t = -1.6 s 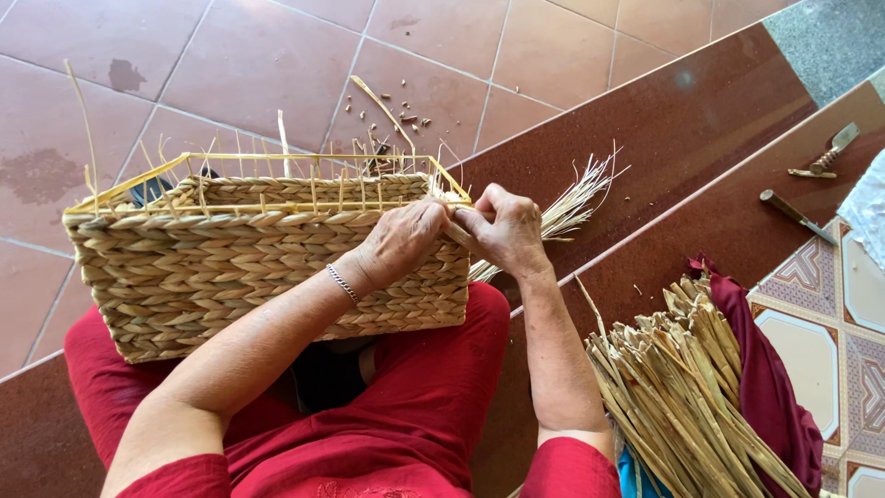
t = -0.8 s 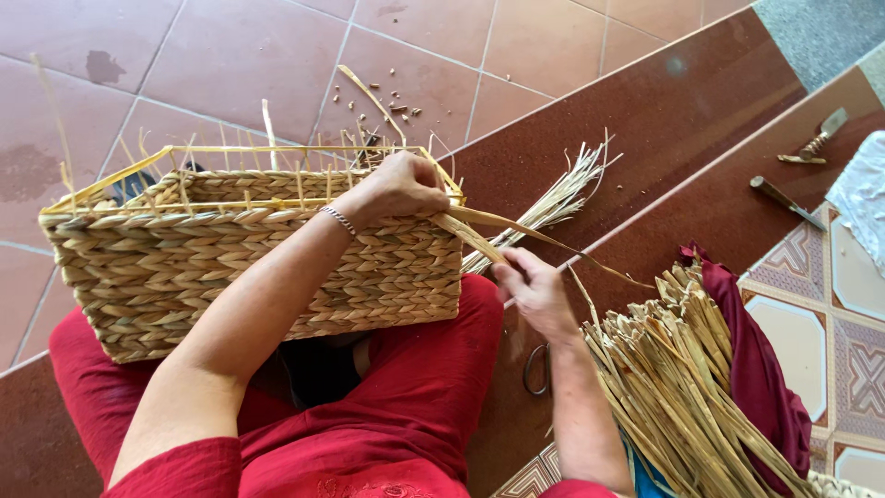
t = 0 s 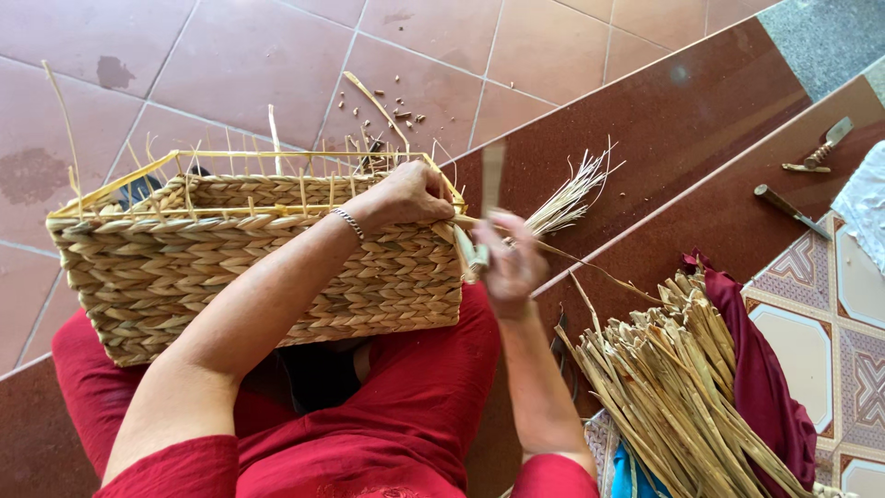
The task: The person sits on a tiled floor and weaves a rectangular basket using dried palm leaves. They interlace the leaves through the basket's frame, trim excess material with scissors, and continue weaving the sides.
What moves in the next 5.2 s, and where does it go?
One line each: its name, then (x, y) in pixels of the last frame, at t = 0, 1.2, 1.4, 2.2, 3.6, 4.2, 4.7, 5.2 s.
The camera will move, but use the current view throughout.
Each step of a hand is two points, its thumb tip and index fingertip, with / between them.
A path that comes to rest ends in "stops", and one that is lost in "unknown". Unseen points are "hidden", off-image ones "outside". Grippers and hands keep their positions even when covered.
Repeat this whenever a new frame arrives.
rectangular woven basket: (260, 257) (257, 256) (257, 256) (259, 255) (261, 259) (286, 249) (308, 236) (309, 223)
dried palm leaf weaving strands: (484, 235) (444, 209) (447, 213) (453, 231) (472, 228) (504, 222) (492, 193) (502, 185)
left hand: (449, 213)/(447, 208) (444, 203)/(437, 198) (448, 208)/(437, 200) (437, 206)/(442, 195) (438, 216)/(446, 207) (149, 258)/(66, 231) (148, 258)/(122, 260) (91, 223)/(133, 238)
right hand: (478, 230)/(482, 227) (464, 208)/(455, 202) (459, 213)/(448, 205) (460, 200)/(454, 202) (547, 192)/(538, 184) (605, 212)/(610, 210) (488, 202)/(496, 214) (495, 207)/(494, 219)

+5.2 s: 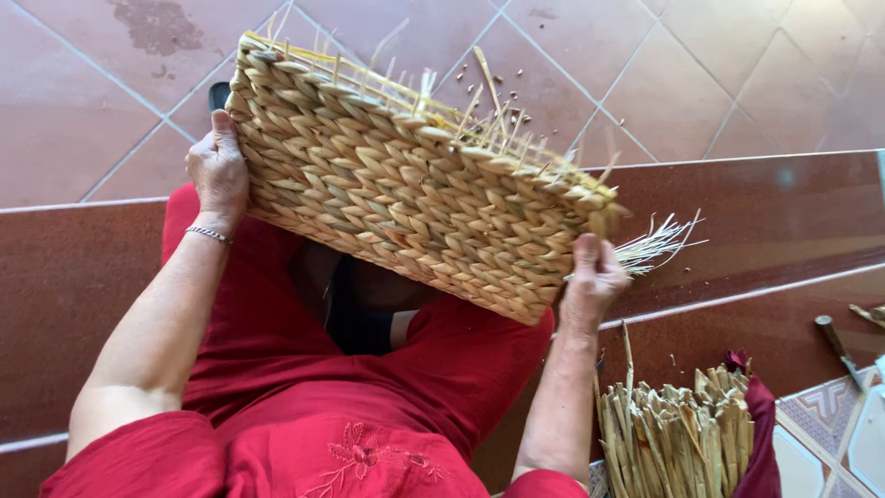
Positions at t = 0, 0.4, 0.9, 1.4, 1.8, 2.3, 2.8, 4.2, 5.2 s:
rectangular woven basket: (412, 180) (496, 199) (465, 221) (416, 234) (421, 203) (427, 185) (400, 187) (360, 184) (363, 181)
dried palm leaf weaving strands: (603, 219) (697, 204) (446, 279) (354, 301) (385, 269) (405, 237) (366, 247) (351, 242) (375, 199)
left hand: (224, 99)/(244, 126) (330, 93)/(347, 107) (337, 159)/(361, 156) (284, 182)/(332, 182) (287, 197)/(310, 178) (315, 194)/(326, 167) (268, 185)/(274, 147) (279, 209)/(291, 181) (336, 203)/(350, 177)
right hand: (590, 236)/(578, 246) (640, 253)/(638, 252) (369, 289)/(391, 280) (294, 322)/(296, 309) (366, 295)/(367, 292) (509, 231)/(547, 210) (489, 269)/(522, 252) (467, 243)/(467, 230) (381, 203)/(389, 185)

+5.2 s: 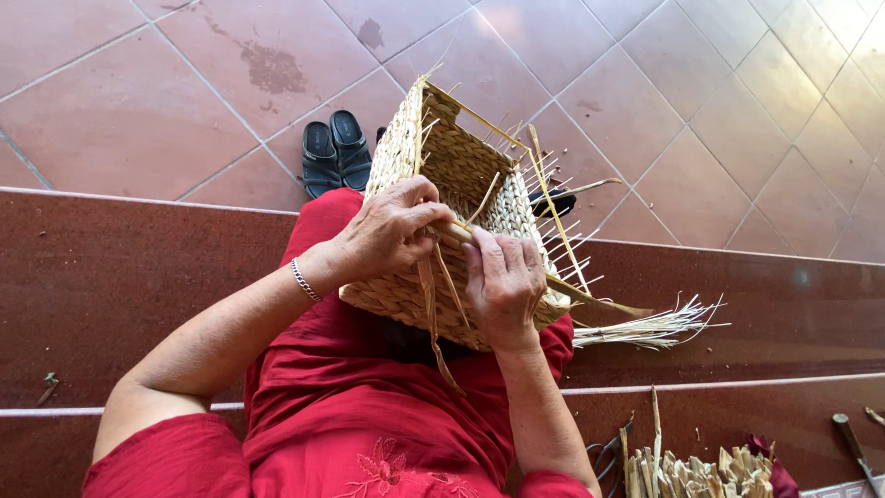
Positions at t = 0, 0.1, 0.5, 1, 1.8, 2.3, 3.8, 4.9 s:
dried palm leaf weaving strands: (463, 238) (463, 238) (455, 241) (455, 244) (455, 251) (468, 245) (475, 256) (452, 297)
left hand: (428, 237)/(447, 217) (433, 239)/(446, 219) (442, 245)/(437, 229) (432, 240)/(439, 220) (434, 226)/(432, 220) (439, 230)/(459, 222) (436, 264)/(454, 251) (442, 227)/(446, 220)
right hand: (467, 243)/(478, 228) (465, 239)/(476, 226) (460, 241)/(470, 236) (463, 242)/(474, 247) (448, 261)/(472, 257) (480, 250)/(487, 244) (486, 252)/(492, 253) (465, 281)/(469, 272)

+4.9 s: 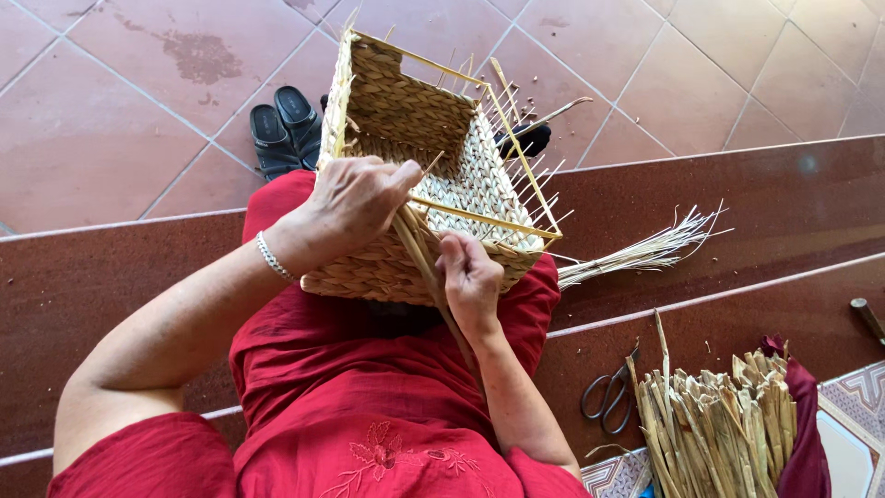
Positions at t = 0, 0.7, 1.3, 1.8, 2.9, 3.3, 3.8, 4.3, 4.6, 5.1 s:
black metal scissors: (614, 389) (614, 389) (614, 389) (614, 389) (599, 384) (447, 291) (446, 302) (437, 300) (447, 305) (505, 333)
dried palm leaf weaving strands: (426, 263) (415, 258) (423, 261) (407, 276) (416, 285) (408, 264) (402, 284) (398, 278) (398, 279) (417, 283)
left hand: (400, 192)/(401, 185) (401, 206)/(399, 198) (405, 204)/(399, 199) (395, 195)/(388, 195) (383, 212)/(394, 188) (397, 210)/(410, 173) (405, 230)/(427, 190) (406, 230)/(427, 192) (406, 233)/(422, 195) (393, 232)/(428, 189)
right hand: (437, 244)/(440, 233) (432, 231)/(429, 223) (439, 225)/(434, 229) (429, 297)/(427, 285) (587, 381)/(596, 369) (434, 317)/(456, 279) (480, 305)/(418, 297) (478, 294)/(409, 290) (486, 297)/(424, 293) (543, 344)/(478, 315)

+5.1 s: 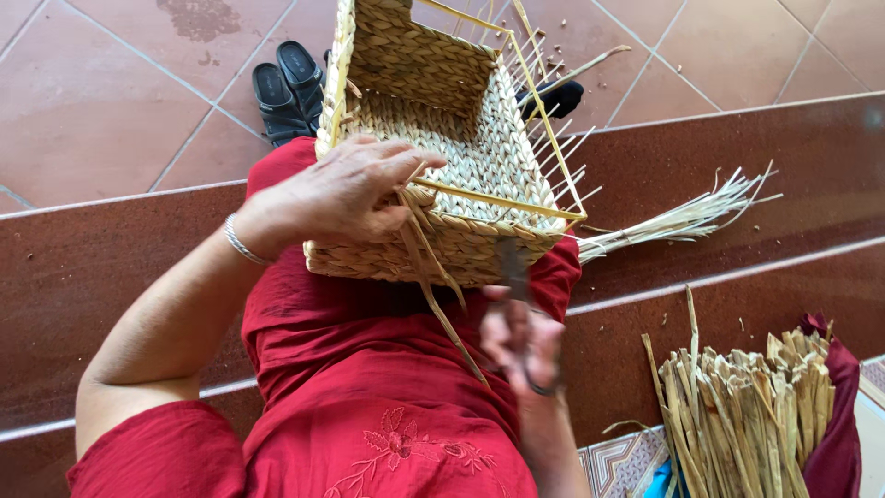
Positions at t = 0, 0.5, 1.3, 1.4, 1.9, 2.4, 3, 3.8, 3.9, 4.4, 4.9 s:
black metal scissors: (523, 315) (601, 376) stops
dried palm leaf weaving strands: (429, 263) (457, 253) (453, 238) (464, 232) (429, 199) (437, 201) (436, 164) (456, 158) (477, 156) (490, 199) (475, 226)
left hand: (403, 208)/(440, 161) (407, 180)/(425, 166) (421, 191)/(418, 178) (421, 194)/(415, 183) (414, 189)/(418, 183) (419, 169)/(434, 172) (421, 122)/(414, 122) (440, 177)/(422, 170) (450, 180)/(439, 171) (483, 177)/(499, 176) (446, 73)/(466, 48)
right hand: (563, 325)/(494, 292) (590, 363)/(623, 367) (484, 294)/(487, 280) (508, 275)/(512, 262) (427, 224)/(427, 215) (432, 210)/(438, 205) (433, 202)/(434, 193) (419, 210)/(423, 199) (424, 210)/(426, 200) (481, 212)/(493, 200) (490, 248)/(505, 256)

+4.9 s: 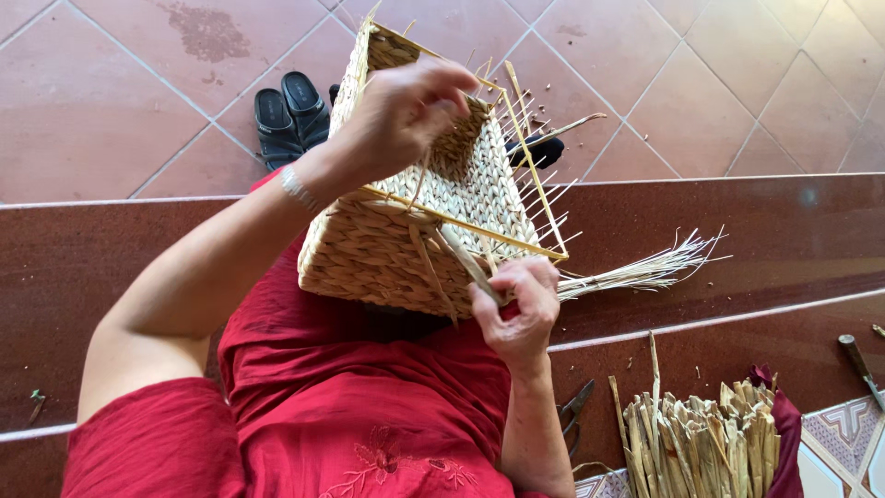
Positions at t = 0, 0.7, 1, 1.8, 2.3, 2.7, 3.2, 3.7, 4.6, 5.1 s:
dried palm leaf weaving strands: (463, 260) (377, 221) (382, 210) (374, 234) (372, 232) (364, 234) (391, 225) (387, 228) (378, 236) (377, 248)
left hand: (449, 119)/(469, 101) (389, 214)/(405, 210) (371, 193)/(400, 216) (357, 235)/(379, 230) (459, 205)/(449, 208) (452, 215)/(467, 210) (424, 125)/(450, 67) (433, 178)/(420, 181) (386, 204)/(390, 197) (389, 232)/(376, 210)
right hand: (476, 282)/(489, 290) (422, 263)/(457, 235) (455, 243)/(463, 228) (472, 234)/(483, 242) (461, 216)/(493, 223) (458, 230)/(486, 220) (449, 227)/(437, 215) (448, 225)/(438, 224) (443, 225)/(430, 217) (440, 226)/(428, 221)

